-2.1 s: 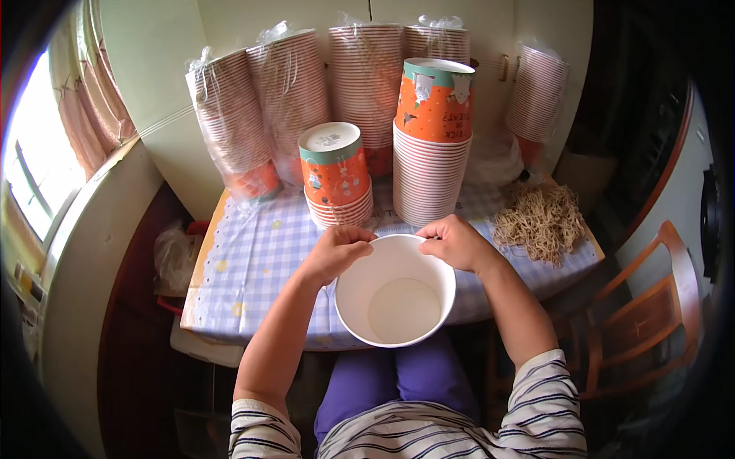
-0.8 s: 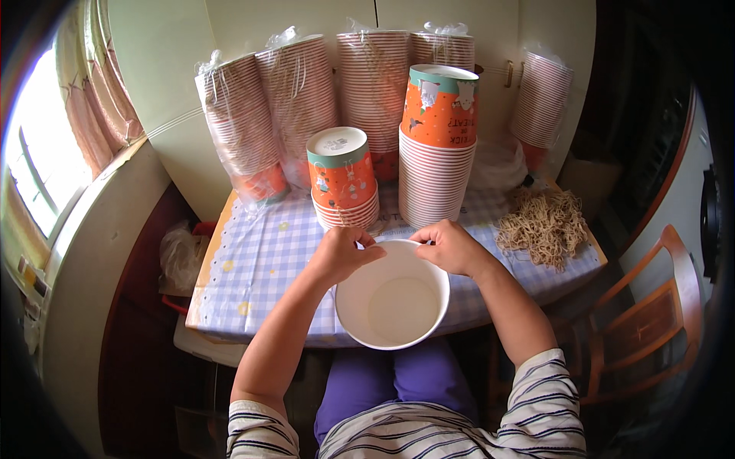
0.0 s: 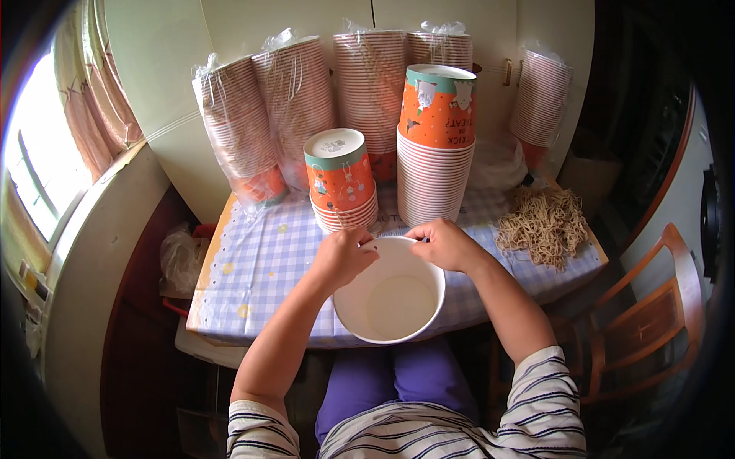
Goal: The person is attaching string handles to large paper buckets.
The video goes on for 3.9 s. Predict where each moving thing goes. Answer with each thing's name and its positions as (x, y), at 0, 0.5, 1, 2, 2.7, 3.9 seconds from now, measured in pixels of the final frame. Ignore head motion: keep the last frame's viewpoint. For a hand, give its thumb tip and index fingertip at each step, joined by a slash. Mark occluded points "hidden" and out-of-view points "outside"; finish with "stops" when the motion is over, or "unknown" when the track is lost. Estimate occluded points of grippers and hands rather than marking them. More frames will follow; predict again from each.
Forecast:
orange paper bucket with white inside: (389, 290) (396, 281) (399, 273) (404, 261) stops
left hand: (378, 254)/(368, 243) (379, 247)/(369, 244) (382, 236)/(369, 235) (387, 237)/(363, 228) (343, 238)/(336, 225) (351, 266)/(352, 264)
right hand: (414, 247)/(403, 241) (415, 239)/(406, 235) (415, 229)/(406, 225) (411, 218)/(404, 214) (498, 217)/(499, 217) (488, 182)/(488, 187)

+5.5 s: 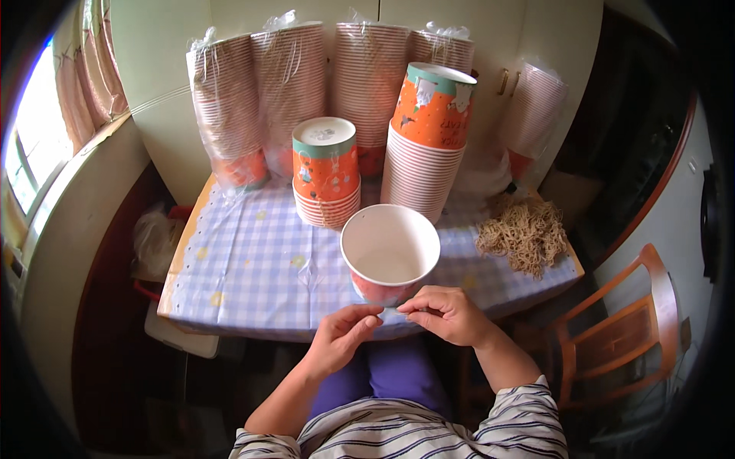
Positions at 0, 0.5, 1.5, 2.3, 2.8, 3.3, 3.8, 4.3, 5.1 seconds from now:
short piece of tan twine: (392, 309) (395, 325) (388, 332) (372, 340) (375, 338) (372, 337) (373, 337) (375, 335) (386, 323)
left hand: (372, 318)/(380, 311) (387, 328)/(394, 332) (292, 373)/(293, 375) (362, 336)/(371, 340) (369, 336)/(373, 339) (366, 336)/(372, 338) (369, 338)/(372, 339) (371, 337)/(373, 338) (379, 329)/(378, 323)
right hand: (412, 314)/(405, 307) (406, 327)/(399, 323) (394, 331)/(393, 328) (380, 342)/(376, 337) (381, 339)/(377, 335) (380, 341)/(375, 336) (382, 339)/(380, 334) (382, 338)/(382, 334) (394, 328)/(394, 320)

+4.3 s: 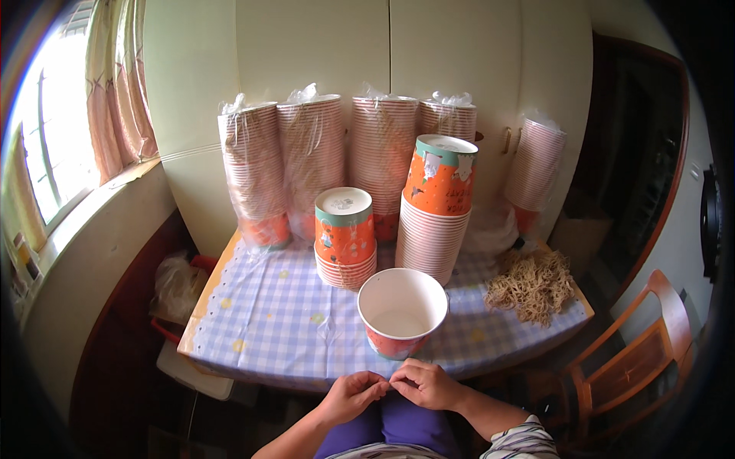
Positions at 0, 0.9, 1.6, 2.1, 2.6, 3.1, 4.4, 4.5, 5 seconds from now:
orange paper bucket with white inside: (402, 312) (402, 312) (402, 312) (404, 318) (404, 318) (404, 317) (406, 307) (404, 302) (405, 298)
short piece of tan twine: (388, 382) (398, 370) (389, 270) (380, 282) (376, 284) (377, 283) (373, 331) (376, 335) (371, 341)
left hand: (384, 384)/(387, 385) (392, 375)/(391, 370) (384, 281)/(382, 274) (368, 286)/(376, 286) (367, 284)/(373, 284) (374, 286)/(377, 288) (348, 329)/(355, 332) (354, 332)/(360, 334) (365, 344)/(368, 344)
right hand: (395, 385)/(395, 381) (405, 375)/(405, 367) (392, 279)/(392, 275) (388, 286)/(388, 287) (384, 287)/(386, 289) (383, 286)/(386, 287) (371, 358)/(370, 353) (371, 352)/(368, 352) (379, 345)/(383, 344)

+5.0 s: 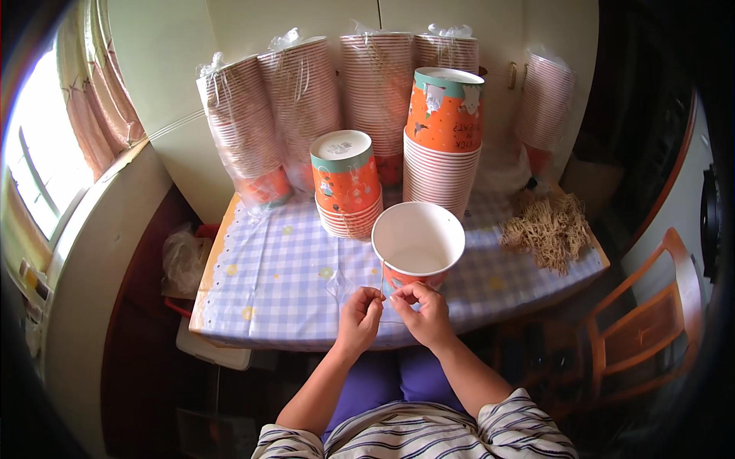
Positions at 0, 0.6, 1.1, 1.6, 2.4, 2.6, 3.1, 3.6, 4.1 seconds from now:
orange paper bucket with white inside: (417, 246) (414, 245) (412, 244) (383, 238) (389, 239) (391, 239) stops
left hand: (378, 299)/(381, 298) (381, 299)/(382, 279) (383, 287)/(383, 281) (381, 290)/(383, 293) (384, 291)/(383, 292) (381, 290)/(382, 292) (379, 294)/(378, 285) stops
right hand: (392, 300)/(396, 298) (390, 302)/(392, 300) (395, 294)/(398, 289) (389, 286)/(386, 282) stops

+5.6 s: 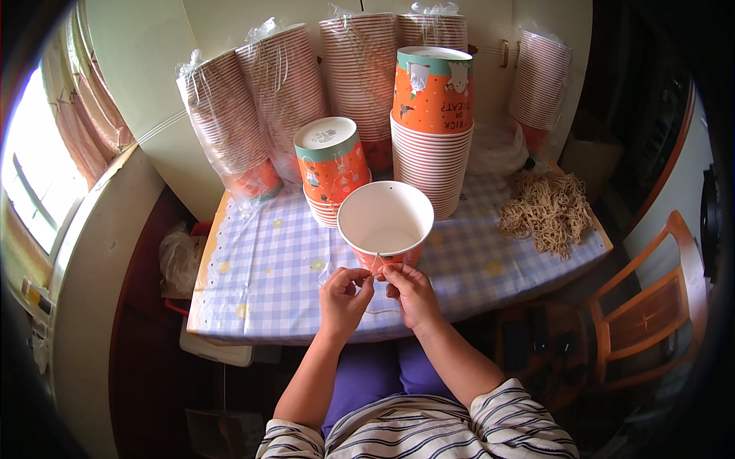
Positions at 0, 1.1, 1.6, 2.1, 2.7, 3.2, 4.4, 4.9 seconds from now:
short piece of tan twine: (377, 270) (375, 270) (375, 274) (374, 275) (374, 276) (376, 280) (381, 285) (387, 296)
left hand: (370, 280)/(367, 275) (371, 279)/(370, 272) (364, 277)/(368, 275) (365, 277)/(368, 278) (366, 280)/(368, 282) (371, 290)/(374, 289) (380, 312)/(377, 306) (376, 259)/(382, 246)

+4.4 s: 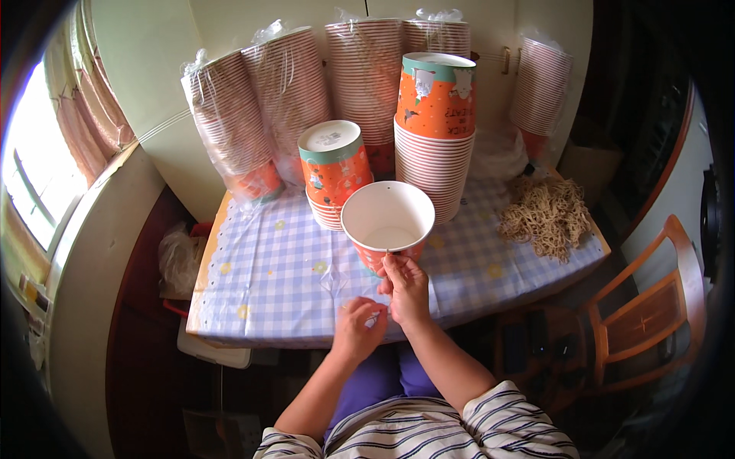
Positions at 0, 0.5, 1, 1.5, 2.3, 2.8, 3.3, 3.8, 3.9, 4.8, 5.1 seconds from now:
short piece of tan twine: (385, 287) (390, 298) (393, 303) (393, 302) (391, 302) (406, 274) (421, 267) (452, 250) (449, 259) (411, 295) (410, 306)
left hand: (382, 314)/(380, 308) (380, 261)/(387, 248) (389, 258)/(396, 239) (392, 261)/(401, 241) (388, 262)/(395, 233) (399, 321)/(403, 305) (421, 330)/(425, 323) (344, 336)/(358, 348) (356, 331)/(369, 345) (376, 322)/(396, 337) (388, 333)/(395, 340)
right hand: (389, 257)/(386, 260) (396, 259)/(394, 266) (394, 258)/(388, 262) (394, 261)/(388, 264) (393, 260)/(389, 265) (412, 261)/(403, 265) (432, 257)/(419, 265) (452, 253)/(448, 251) (450, 261)/(456, 247) (398, 323)/(399, 322) (399, 328)/(398, 326)

